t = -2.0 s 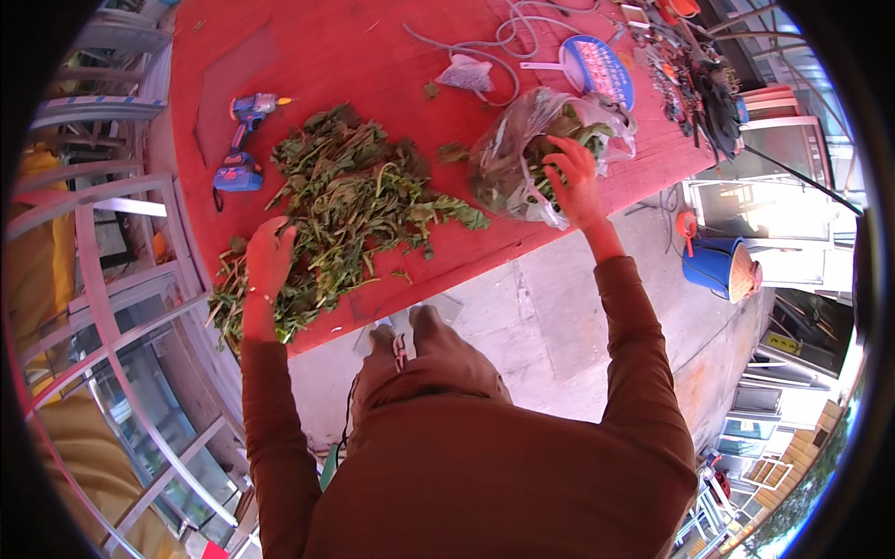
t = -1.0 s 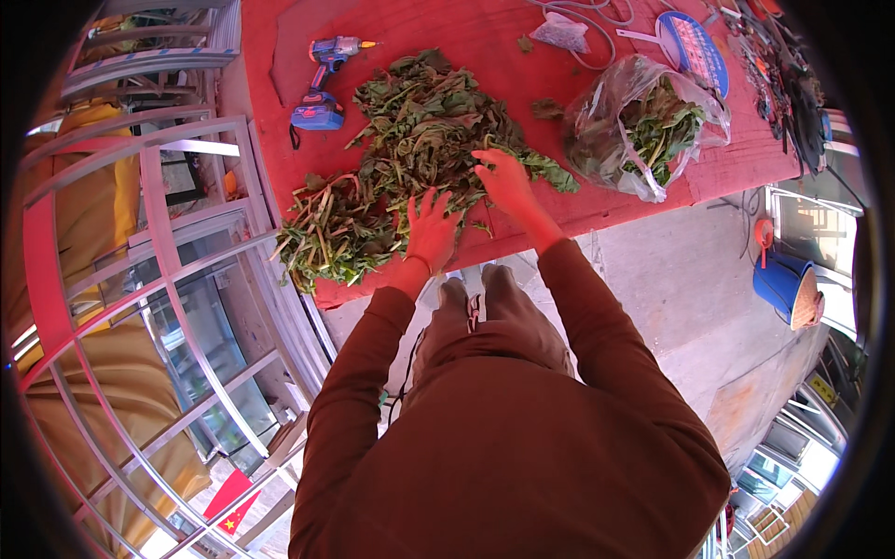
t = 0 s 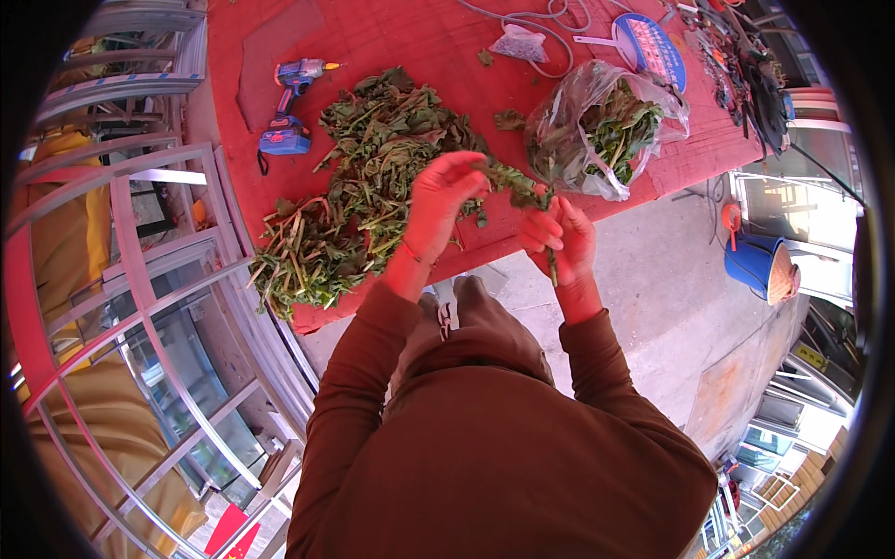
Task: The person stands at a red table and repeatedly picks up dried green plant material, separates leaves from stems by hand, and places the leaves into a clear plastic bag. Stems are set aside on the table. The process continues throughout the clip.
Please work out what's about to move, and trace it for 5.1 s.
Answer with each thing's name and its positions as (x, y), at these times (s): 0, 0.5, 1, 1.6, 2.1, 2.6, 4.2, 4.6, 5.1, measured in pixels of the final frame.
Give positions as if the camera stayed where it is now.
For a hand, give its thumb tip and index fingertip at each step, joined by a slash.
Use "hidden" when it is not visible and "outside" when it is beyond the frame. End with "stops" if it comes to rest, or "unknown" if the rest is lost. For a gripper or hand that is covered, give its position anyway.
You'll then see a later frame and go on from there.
small leafy green sprig: (538, 203) (671, 169) hidden hidden hidden hidden hidden hidden hidden
thick leafy green stalk: hidden hidden (395, 201) (273, 166) (326, 203) (279, 212) hidden hidden hidden
long pale leafy stalk: hidden hidden hidden hidden hidden hidden (329, 155) (326, 169) (327, 195)
left hand: (478, 172)/(477, 151) (390, 188)/(394, 181) (398, 206)/(391, 196) (253, 163)/(261, 151) (290, 185)/(300, 178) (266, 208)/(268, 199) (308, 141)/(326, 139) (322, 159)/(351, 158) (337, 227)/(337, 239)
right hand: (563, 200)/(539, 191) (696, 163)/(662, 145) (638, 138)/(615, 136) (420, 166)/(405, 160) (353, 211)/(347, 232) (346, 293)/(350, 291) (502, 126)/(486, 120) (379, 198)/(383, 209) (401, 270)/(410, 275)

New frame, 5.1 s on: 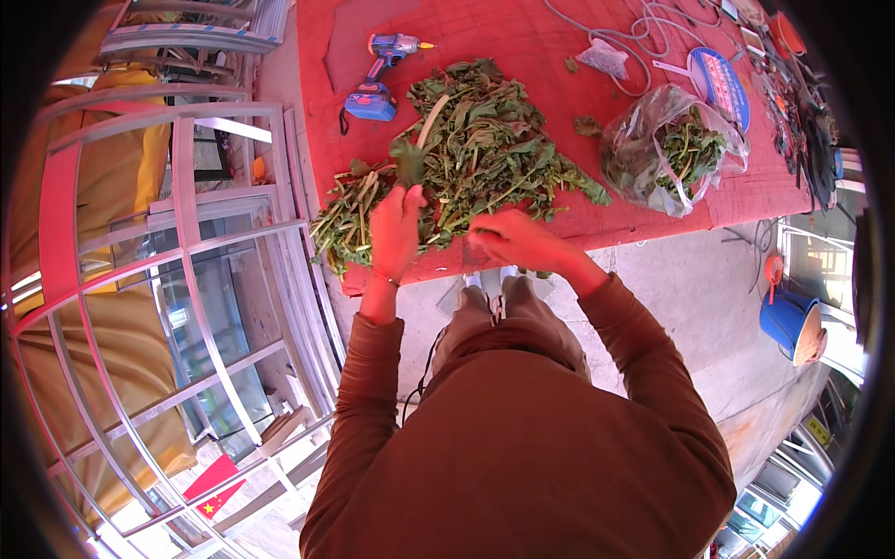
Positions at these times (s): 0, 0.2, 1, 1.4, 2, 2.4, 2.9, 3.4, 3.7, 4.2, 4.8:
long pale leafy stalk: (414, 157) (389, 170) (362, 200) hidden hidden hidden hidden hidden hidden hidden hidden
thin leafy green sprig: hidden hidden hidden hidden hidden hidden hidden (527, 173) (530, 139) (513, 175) (456, 275)
left hand: (419, 188)/(415, 201) (382, 201)/(374, 208) (354, 214)/(345, 202) (419, 203)/(413, 187) (678, 95)/(688, 88) (668, 62)/(673, 63) (622, 57)/(630, 60) (502, 201)/(497, 191) (492, 153)/(503, 157) (490, 178)/(497, 183) (449, 277)/(437, 281)
right hand: (475, 239)/(482, 247) (522, 201)/(520, 208) (660, 170)/(675, 148) (737, 157)/(753, 153) (786, 119)/(775, 116) (775, 174)/(763, 159) (746, 210)/(744, 195) (591, 238)/(585, 228) (571, 241)/(564, 233) (540, 180)/(547, 154) (469, 286)/(479, 302)

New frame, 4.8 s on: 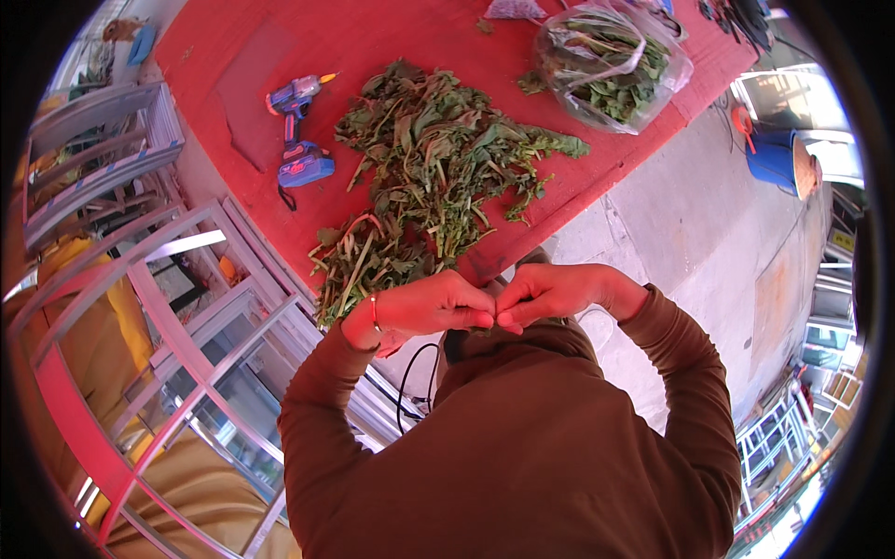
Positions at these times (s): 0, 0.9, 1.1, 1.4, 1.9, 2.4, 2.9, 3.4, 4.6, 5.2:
broad-leaved green stalk: (552, 143) (567, 158) (569, 126) (522, 161) (507, 135) (664, 139) (611, 45) (612, 61) hidden hidden
broad dull green leaf: hidden hidden hidden hidden hidden hidden (562, 114) (562, 114) (605, 145) hidden
left hand: (490, 324)/(478, 331) (385, 225)/(378, 213) (462, 197)/(468, 190) (491, 115)/(519, 120) (503, 141)/(501, 137) (583, 124)/(579, 106) (560, 32)/(556, 10) (499, 72)/(509, 59) (543, 188)/(542, 174) (447, 198)/(436, 182)
right hand: (513, 324)/(530, 333) (553, 143)/(551, 142) (596, 125)/(585, 127) (553, 185)/(544, 177) (523, 136)/(517, 123) (712, 123)/(687, 102) (654, 50)/(644, 44) (646, 111)/(643, 98) (574, 156)/(571, 148) (575, 122)/(572, 114)

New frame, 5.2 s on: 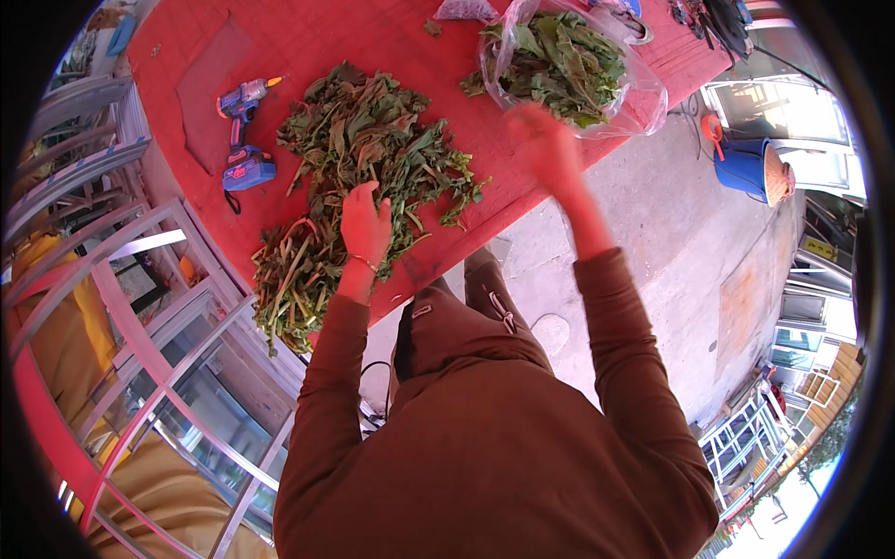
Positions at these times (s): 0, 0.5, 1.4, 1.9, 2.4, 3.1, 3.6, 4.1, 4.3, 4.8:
wilted green sprig: hidden (459, 140) (434, 190) (428, 247) (429, 253) (580, 55) hidden hidden hidden hidden
left hand: (384, 201)/(374, 184) (348, 174)/(345, 172) (418, 216)/(423, 210) (455, 282)/(464, 266) (451, 285)/(468, 269) (281, 243)/(273, 231) (377, 201)/(394, 184) (364, 164)/(370, 151) (344, 157)/(337, 135) (379, 178)/(371, 179)
right hand: (516, 124)/(514, 116) (482, 167)/(479, 151) (451, 166)/(431, 177) (432, 232)/(444, 249) (421, 244)/(447, 257) (613, 64)/(621, 60) (417, 214)/(408, 195) (406, 212)/(402, 194) (382, 203)/(376, 178) (407, 208)/(403, 201)

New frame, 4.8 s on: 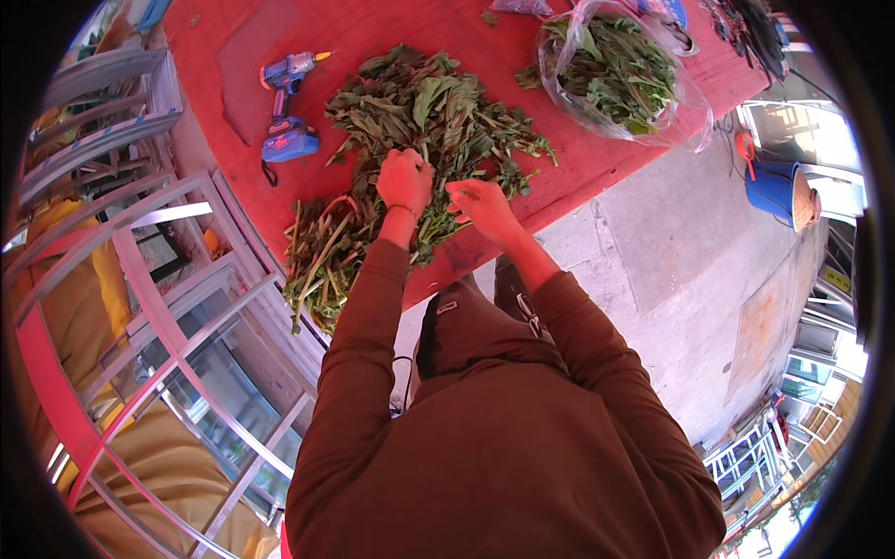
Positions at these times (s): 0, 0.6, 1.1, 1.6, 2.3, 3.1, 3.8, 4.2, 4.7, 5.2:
long stem with a large leaf: (424, 133) (436, 146) (450, 223) (466, 278) (677, 59) (614, 59) hidden hidden hidden hidden
short green stem: hidden hidden hidden hidden hidden (409, 163) (334, 148) hidden hidden hidden
stalk with brownish leaves: hidden hidden hidden hidden hidden hidden hidden hidden (426, 124) (434, 100)
left hand: (425, 163)/(416, 163) (394, 203)/(406, 197) (426, 231)/(428, 225) (429, 249)/(441, 270) (323, 213)/(313, 203) (421, 163)/(409, 164) (330, 162)/(339, 148) (350, 196)/(348, 187) (427, 152)/(421, 156) (395, 126)/(404, 133)
right hand: (453, 195)/(448, 188) (495, 198)/(486, 192) (459, 227)/(464, 222) (464, 240)/(476, 264) (749, 95)/(737, 71) (635, 102)/(633, 93) (519, 179)/(509, 173) (425, 212)/(416, 192) (465, 198)/(461, 183) (499, 166)/(490, 147)

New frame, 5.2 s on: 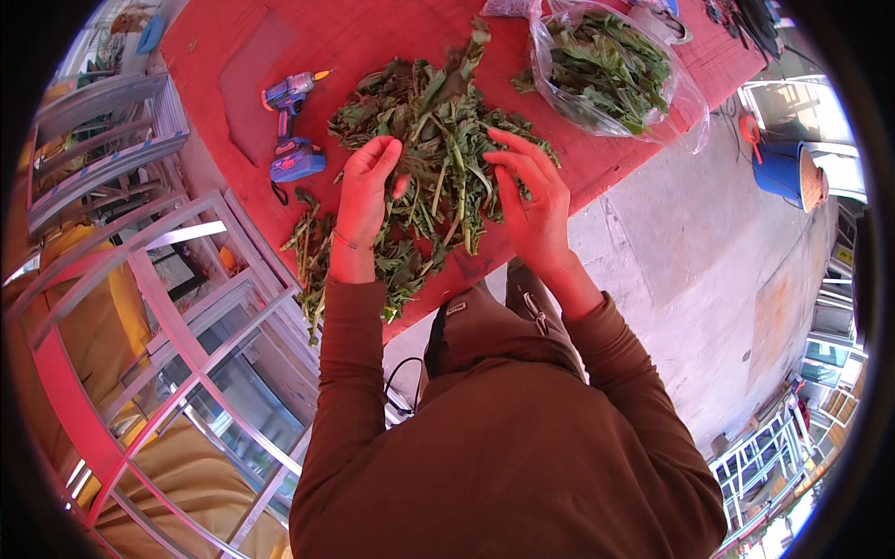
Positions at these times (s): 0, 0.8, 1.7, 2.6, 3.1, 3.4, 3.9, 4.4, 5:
stalk with brownish leaves: (431, 115) (473, 229) (436, 200) (477, 245) (515, 279) (616, 121) (624, 65) (602, 65) hidden
pale stem with wilted leaves: hidden hidden hidden hidden hidden hidden hidden (439, 142) (423, 128)
left hand: (395, 143)/(404, 149) (442, 214)/(453, 218) (428, 173)/(435, 165) (467, 256)/(467, 256) (427, 254)/(431, 270) (287, 200)/(287, 203) (365, 191)/(362, 184) (440, 170)/(428, 169) (401, 172)/(392, 165)
right hand: (498, 175)/(488, 157) (481, 217)/(480, 239) (438, 223)/(444, 210) (483, 257)/(484, 256) (477, 243)/(487, 270) (675, 61)/(655, 67) (670, 64)/(670, 62) (664, 68)/(665, 60) (519, 148)/(515, 134)

